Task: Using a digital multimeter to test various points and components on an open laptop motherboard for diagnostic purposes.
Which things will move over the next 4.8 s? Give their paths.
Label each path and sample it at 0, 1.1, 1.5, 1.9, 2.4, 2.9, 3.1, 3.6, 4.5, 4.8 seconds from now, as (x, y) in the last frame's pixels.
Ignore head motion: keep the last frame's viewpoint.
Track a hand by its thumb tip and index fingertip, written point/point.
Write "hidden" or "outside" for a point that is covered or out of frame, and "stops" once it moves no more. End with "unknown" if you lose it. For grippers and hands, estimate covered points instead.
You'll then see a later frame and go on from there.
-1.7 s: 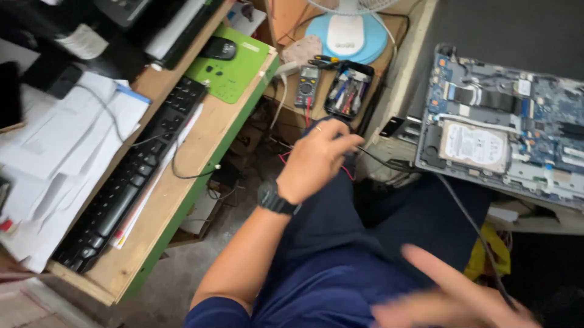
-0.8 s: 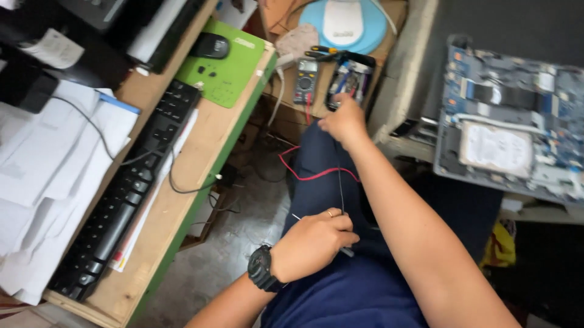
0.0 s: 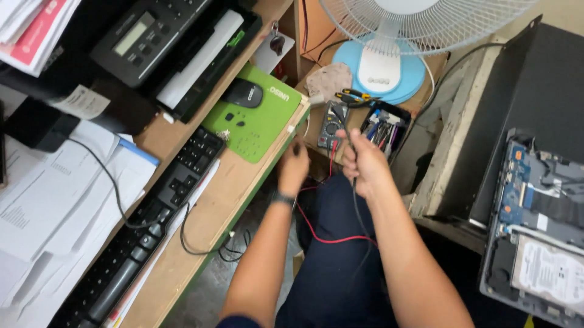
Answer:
black power cord with plug: (343, 126) (325, 138) (321, 141) (325, 142) (321, 141) (317, 137) (317, 138) (323, 143) hidden hidden
white power strip: (313, 101) (322, 121) (309, 118) (296, 127) (310, 115) (314, 114) (315, 115) (316, 117) (303, 97) (303, 102)
left hand: (303, 149)/(305, 143) (324, 131)/(314, 126) (317, 124)/(312, 122) (316, 113)/(318, 121) (319, 109)/(315, 109) (319, 110)/(311, 106) (318, 108)/(314, 106) (331, 126)/(312, 114) (294, 103)/(283, 106) (315, 136)/(309, 127)
right hand: (351, 134)/(337, 133) (316, 143)/(323, 136) (316, 146)/(321, 139) (320, 147)/(324, 145) (322, 150)/(324, 141) (321, 144)/(322, 137) (323, 142)/(323, 136) (323, 149)/(327, 136) (325, 175)/(332, 155) (332, 180)/(340, 156)

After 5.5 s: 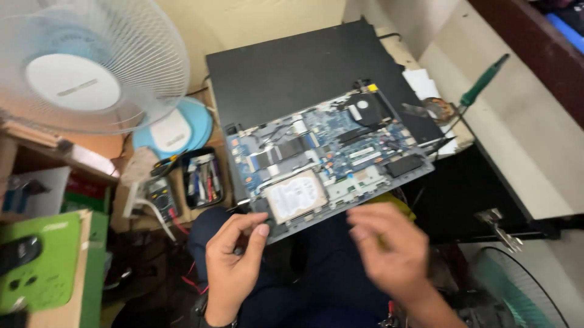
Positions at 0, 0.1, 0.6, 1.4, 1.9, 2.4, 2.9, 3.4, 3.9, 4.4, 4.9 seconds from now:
open laptop with exposed motherboard: (324, 162) (324, 162) (314, 168) (326, 160) (338, 153) (334, 156) (320, 163) (315, 180) (333, 209) (352, 120) (330, 123)
black-handled precision screwdriver: (243, 202) (243, 204) (237, 211) (247, 239) (253, 241) (251, 241) (245, 243) (214, 254) (192, 220) (268, 207) (273, 229)
left hand: (262, 226)/(267, 219) (263, 224)/(267, 217) (257, 229)/(256, 225) (274, 230)/(274, 210) (279, 232)/(280, 211) (277, 232)/(279, 214) (270, 234)/(272, 217) (242, 247)/(243, 211) (222, 226)/(239, 207) (297, 195)/(302, 179) (298, 210)/(291, 194)
right hand: (354, 227)/(347, 224) (391, 207)/(384, 203) (425, 166)/(417, 161) (423, 173)/(415, 162) (428, 171)/(422, 157) (420, 171)/(413, 154) (417, 176)/(410, 161) (461, 177)/(404, 162) (450, 204)/(410, 150) (425, 182)/(432, 140) (379, 190)/(369, 164)

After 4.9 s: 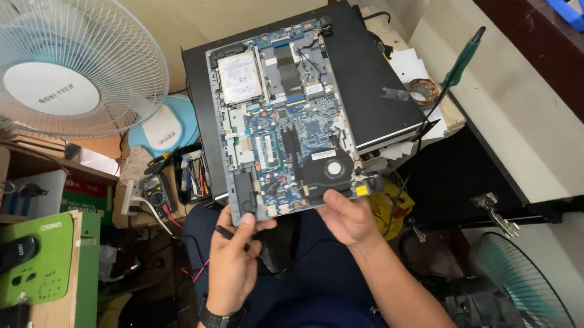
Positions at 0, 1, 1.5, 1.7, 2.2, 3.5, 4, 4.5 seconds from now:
open laptop with exposed motherboard: (283, 123) (274, 140) stops
black-handled precision screwdriver: (225, 233) (218, 234) (218, 238) (223, 266) (256, 241) (335, 109) (336, 112) (334, 114)
left hand: (249, 214)/(247, 197) (241, 216)/(240, 200) (241, 222)/(246, 220) (255, 257)/(253, 270) (277, 237)/(284, 230) (316, 188)/(302, 158) (317, 189)/(302, 160) (314, 185)/(301, 157)
right hand: (327, 191)/(319, 165) (309, 199)/(306, 181) (328, 214)/(322, 204) (366, 199)/(359, 178) (354, 189)/(347, 176) (323, 127)/(320, 123) (321, 132)/(320, 128) (319, 132)/(317, 128)

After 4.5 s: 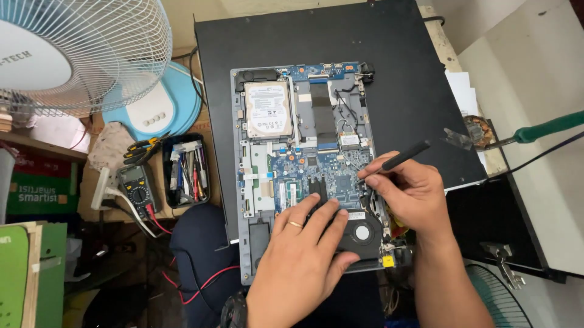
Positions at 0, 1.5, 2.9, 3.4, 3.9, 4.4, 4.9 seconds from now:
black-handled precision screwdriver: (395, 160) (413, 134) (406, 134) (410, 131) (409, 131) (408, 133) (407, 127)
left hand: (357, 255)/(345, 213) (321, 208)/(353, 183) (343, 174)/(339, 171) (346, 178)/(340, 178) (344, 180)/(340, 183) (341, 180)/(340, 182) (326, 156)/(338, 160)
right hand: (369, 177)/(368, 172) (384, 166)/(391, 169) (380, 162)/(380, 153) stops

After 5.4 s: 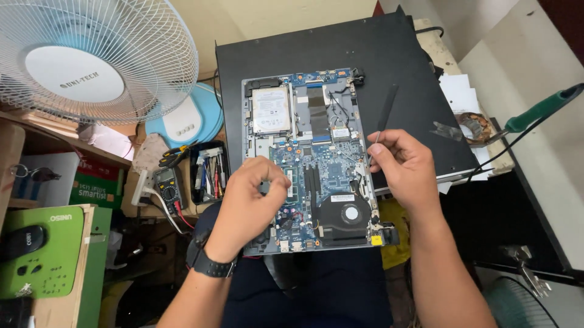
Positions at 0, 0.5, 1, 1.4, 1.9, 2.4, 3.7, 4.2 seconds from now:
black-handled precision screwdriver: (385, 116) (387, 107) (380, 93) hidden hidden hidden hidden hidden
left hand: (277, 182)/(286, 192) (257, 204)/(255, 206) (241, 209)/(241, 210) (203, 241)/(219, 238) outside outside outside outside
right hand: (376, 144)/(371, 137) (385, 115)/(387, 113) (384, 112)/(391, 107) (256, 274)/(246, 266) outside (158, 326)/(129, 297) outside outside

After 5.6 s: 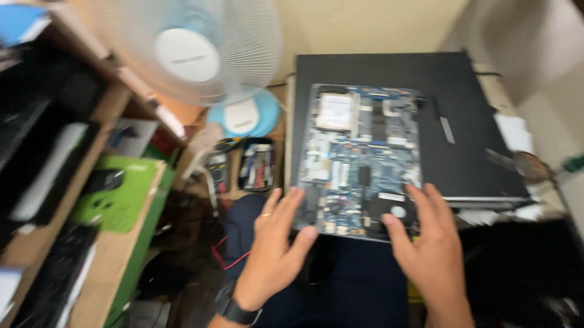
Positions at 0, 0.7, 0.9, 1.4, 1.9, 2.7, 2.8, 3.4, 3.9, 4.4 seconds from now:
open laptop with exposed motherboard: (361, 162) (355, 165) (355, 166) (359, 165) (374, 158) (351, 196) (347, 217) (337, 216) (332, 226) (332, 225)
left hand: (313, 231)/(305, 195) (305, 210)/(300, 185) (302, 210)/(299, 186) (301, 209)/(301, 189) (314, 223)/(310, 195) (122, 249)/(205, 227) (200, 246)/(240, 235) (250, 217)/(261, 205) stops
right hand: (391, 219)/(411, 188) (403, 218)/(412, 198) (414, 214)/(422, 195) (442, 214)/(438, 197) (418, 211)/(446, 185) (488, 234)/(455, 178) (456, 218)/(421, 170) (387, 157)/(378, 139) stops

